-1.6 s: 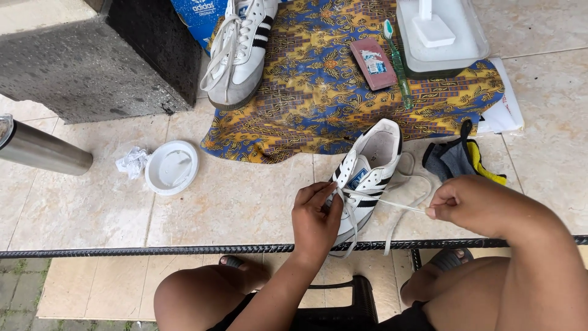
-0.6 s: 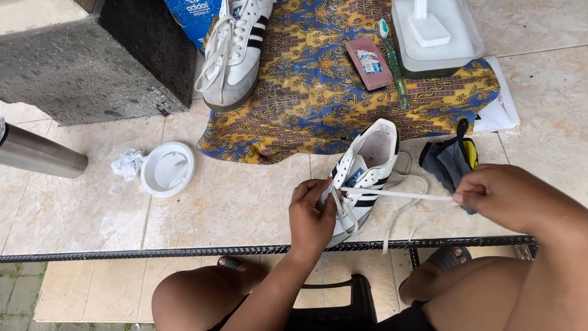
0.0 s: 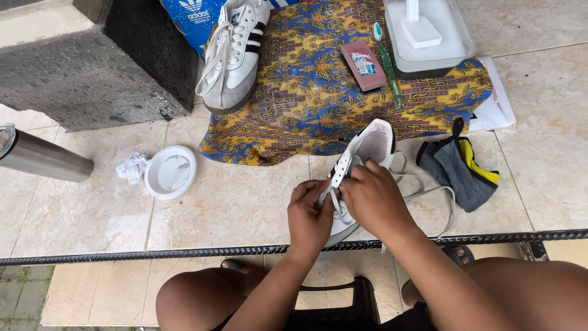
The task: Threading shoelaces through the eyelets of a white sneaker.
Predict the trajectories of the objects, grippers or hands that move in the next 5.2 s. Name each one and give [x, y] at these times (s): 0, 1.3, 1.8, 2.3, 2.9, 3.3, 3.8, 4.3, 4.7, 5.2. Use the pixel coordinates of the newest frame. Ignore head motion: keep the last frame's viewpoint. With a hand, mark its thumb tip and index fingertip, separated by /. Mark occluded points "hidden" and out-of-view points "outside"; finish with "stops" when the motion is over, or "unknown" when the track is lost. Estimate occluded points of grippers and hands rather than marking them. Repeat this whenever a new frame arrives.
white sneaker with black stripes: [354, 182] [353, 182] [357, 182] [365, 178] [369, 181] [359, 188] stops
white flat shoelace: [336, 200] [344, 195] [363, 193] [387, 177] [389, 181] [347, 192] [378, 186] [377, 152] [348, 174] [366, 198]
left hand: [329, 196]/[328, 180] [329, 201]/[333, 181] [329, 201]/[334, 182] [355, 203]/[358, 195] [358, 193]/[358, 201] [234, 136]/[249, 140] [318, 176]/[311, 173] [294, 155]/[300, 174] [302, 154]/[294, 174] [342, 187]/[349, 177]
right hand: [345, 188]/[350, 196] [352, 186]/[357, 192] [375, 188]/[381, 199] [396, 153]/[402, 185] [398, 171]/[411, 185] [411, 184]/[412, 198] [400, 191]/[404, 200] [468, 143]/[449, 131] [405, 165]/[396, 186] [376, 201]/[369, 188]

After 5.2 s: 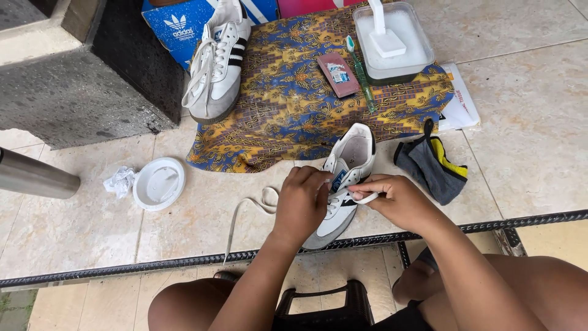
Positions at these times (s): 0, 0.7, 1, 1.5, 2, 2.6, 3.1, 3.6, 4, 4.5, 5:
white flat shoelace: [347, 195] [360, 208] [358, 209] [346, 217] [353, 212] [348, 210] [352, 207] [348, 202] [331, 186] [308, 190] [331, 201]
left hand: [324, 185]/[330, 176] [340, 205]/[340, 187] [340, 201]/[340, 188] [339, 201]/[343, 191] [333, 188]/[345, 186] [339, 192]/[342, 192] [338, 188]/[341, 189] [340, 194]/[343, 192] [311, 159]/[317, 161] [273, 134]/[278, 129] [331, 183]/[332, 184]
right hand: [357, 196]/[350, 186] [368, 191]/[358, 185] [352, 196]/[348, 193] [348, 200]/[346, 202] [349, 193]/[345, 174] [344, 202]/[348, 179] [354, 199]/[345, 172] [354, 197]/[346, 177] [363, 203]/[348, 173] [362, 195]/[346, 173] [360, 186]/[347, 174]

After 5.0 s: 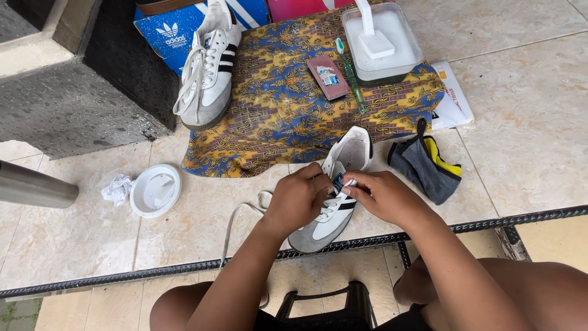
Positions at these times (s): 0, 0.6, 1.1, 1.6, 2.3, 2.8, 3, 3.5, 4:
white flat shoelace: [323, 204] [323, 199] [319, 180] [314, 194] [345, 188] [303, 194] [297, 192] [306, 158] [328, 185]
left hand: [323, 185]/[324, 186] [319, 184]/[324, 176] [300, 164]/[302, 165] [336, 180]/[327, 193] [277, 220]/[283, 204] [263, 195]/[266, 200] [277, 188]/[281, 191] [251, 158]/[257, 170] [316, 185]/[316, 191]
right hand: [352, 188]/[339, 176] [352, 190]/[341, 182] [355, 188]/[341, 180] [333, 200]/[323, 181] [443, 145]/[459, 141] [345, 178]/[337, 165] [312, 206]/[301, 180] [367, 150]/[363, 139] [336, 180]/[333, 182]

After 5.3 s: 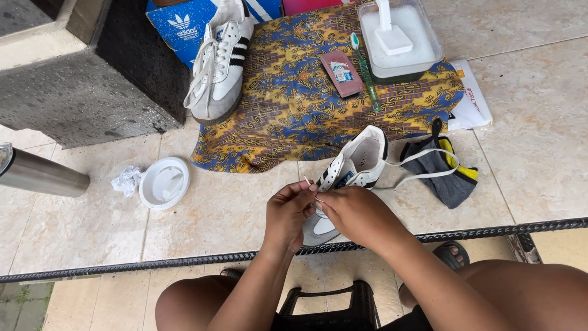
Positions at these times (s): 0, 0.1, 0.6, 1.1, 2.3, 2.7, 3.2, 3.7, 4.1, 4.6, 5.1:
white flat shoelace: [317, 195] [316, 195] [327, 199] [330, 201] [352, 201] [368, 188] [347, 216] [380, 197] [408, 182] [382, 170] [356, 180]
left hand: [317, 185]/[312, 185] [313, 183]/[310, 181] [313, 184]/[317, 182] [321, 182]/[324, 180] [323, 189]/[323, 177] [325, 191]/[325, 179] [325, 188]/[324, 177] [325, 189]/[323, 178] [327, 189]/[324, 180] [324, 187]/[325, 179] [331, 184]/[328, 174]
right hand: [320, 204]/[317, 204] [325, 201]/[322, 199] [337, 190]/[339, 182] [334, 191]/[335, 182] [369, 171]/[367, 171] [412, 185]/[415, 183] [339, 183]/[338, 185] unknown

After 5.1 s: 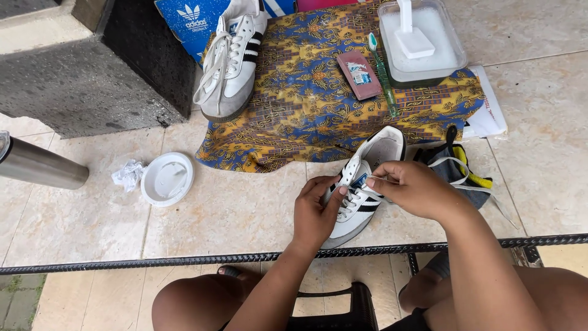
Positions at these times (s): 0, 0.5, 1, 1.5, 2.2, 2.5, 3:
white flat shoelace: [369, 186] [375, 168] [374, 179] [371, 178] [352, 183] [376, 176] [377, 169]
left hand: [342, 188]/[340, 178] [339, 193]/[338, 179] [345, 193]/[351, 191] [353, 195]/[353, 197] [331, 181]/[338, 166] [338, 192]/[341, 173] [333, 187]/[339, 173]
right hand: [373, 181]/[372, 190] [391, 155]/[385, 160] [386, 165]/[379, 172] [375, 173]/[371, 180] [383, 174]/[380, 184] [401, 164]/[405, 171] [401, 154]/[405, 163]

